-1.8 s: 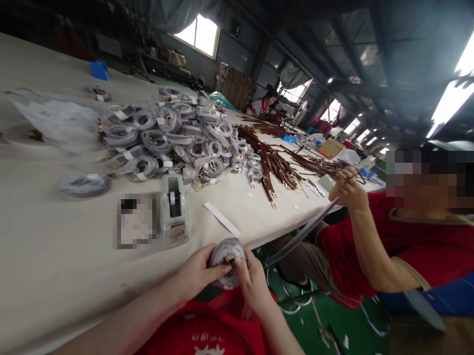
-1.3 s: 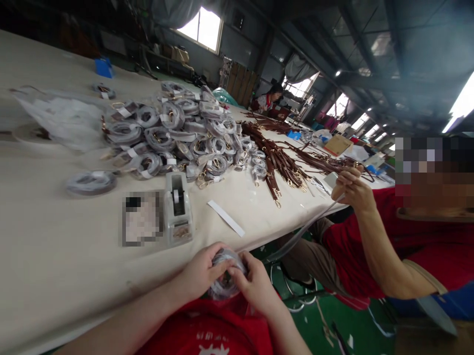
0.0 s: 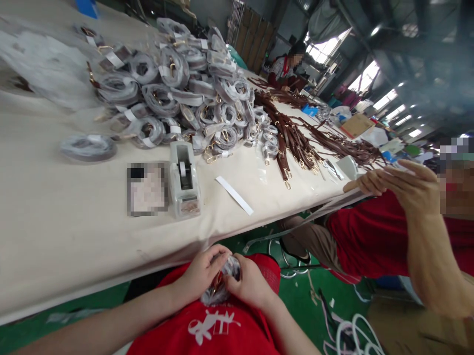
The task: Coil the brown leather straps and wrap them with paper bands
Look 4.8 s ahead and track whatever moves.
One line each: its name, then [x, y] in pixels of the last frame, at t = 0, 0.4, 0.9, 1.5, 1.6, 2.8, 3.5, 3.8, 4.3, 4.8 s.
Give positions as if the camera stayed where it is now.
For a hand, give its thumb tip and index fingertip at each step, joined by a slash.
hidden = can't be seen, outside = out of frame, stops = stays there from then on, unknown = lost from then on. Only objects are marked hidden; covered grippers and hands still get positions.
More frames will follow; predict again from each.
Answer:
coiled strap in plastic sleeve: [221, 279] [221, 273] [221, 273] [220, 270] [218, 274] [215, 272] [214, 267] [212, 269] [212, 271] [211, 273]
left hand: [229, 254]/[231, 258] [229, 260]/[230, 257] [226, 256]/[226, 261] [222, 251]/[228, 255] [223, 249]/[228, 255] [223, 246]/[228, 252] [222, 242]/[227, 249] [221, 243]/[226, 249] [221, 245]/[226, 250] [220, 247]/[226, 250]

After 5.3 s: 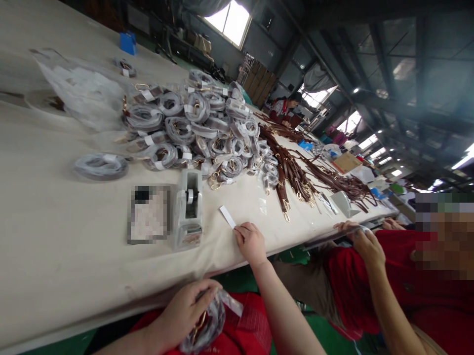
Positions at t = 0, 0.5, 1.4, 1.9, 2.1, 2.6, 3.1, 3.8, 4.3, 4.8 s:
coiled strap in plastic sleeve: [205, 322] [206, 322] [209, 327] [213, 323] [211, 324] [213, 333] [212, 331] [214, 328] [211, 333] [216, 341]
white paper band: [232, 223] [231, 221] [274, 208] outside [228, 336] [222, 337] hidden hidden [218, 292] [228, 301]
left hand: [218, 288]/[223, 291] [218, 288]/[222, 292] [219, 293]/[224, 296] [221, 288]/[226, 292] [220, 288]/[224, 291] [223, 294]/[228, 295] [222, 296]/[227, 297] [219, 295]/[225, 295] [220, 297]/[225, 297] [227, 306]/[220, 326]
right hand: [237, 230]/[233, 230] [239, 229]/[237, 229] [275, 226]/[273, 220] [252, 343]/outside [253, 332]/outside [230, 339]/[234, 354] [231, 332]/[235, 343] [236, 353]/outside [232, 325]/[230, 328] [237, 282]/[231, 305]

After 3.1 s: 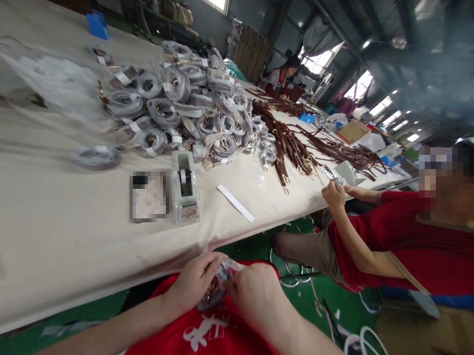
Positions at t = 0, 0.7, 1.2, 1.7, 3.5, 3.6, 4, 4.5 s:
coiled strap in plastic sleeve: [216, 285] [218, 283] [216, 286] [219, 292] [205, 298] [203, 298] [202, 297] [205, 288]
white paper band: hidden hidden [219, 256] [229, 262] [211, 279] [211, 282] [210, 285] [205, 282]
left hand: [223, 259]/[229, 260] [220, 258]/[227, 259] [221, 260]/[227, 260] [226, 265]/[222, 281] [207, 277]/[220, 268] unknown
right hand: [232, 285]/[238, 293] [238, 300]/[237, 302] [232, 280]/[231, 282] [236, 247]/[233, 266] [218, 288]/[206, 269] [217, 288]/[205, 271] [221, 287]/[207, 273] [213, 224]/[207, 215]

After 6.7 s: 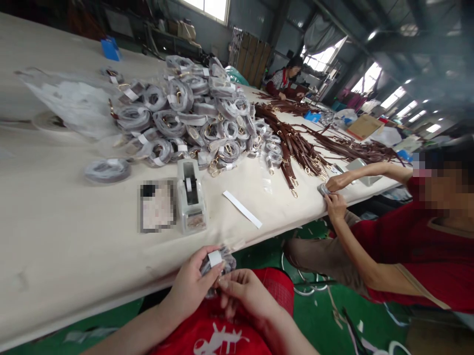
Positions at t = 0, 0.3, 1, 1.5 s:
coiled strap in plastic sleeve: [218, 270] [217, 274] [224, 277] [228, 273]
left hand: [220, 263]/[219, 252] [221, 263]/[220, 253] [225, 267]/[231, 256] [215, 262]/[226, 252]
right hand: [219, 281]/[215, 292] [223, 287]/[218, 306] [236, 267]/[231, 272] [234, 282]/[229, 272]

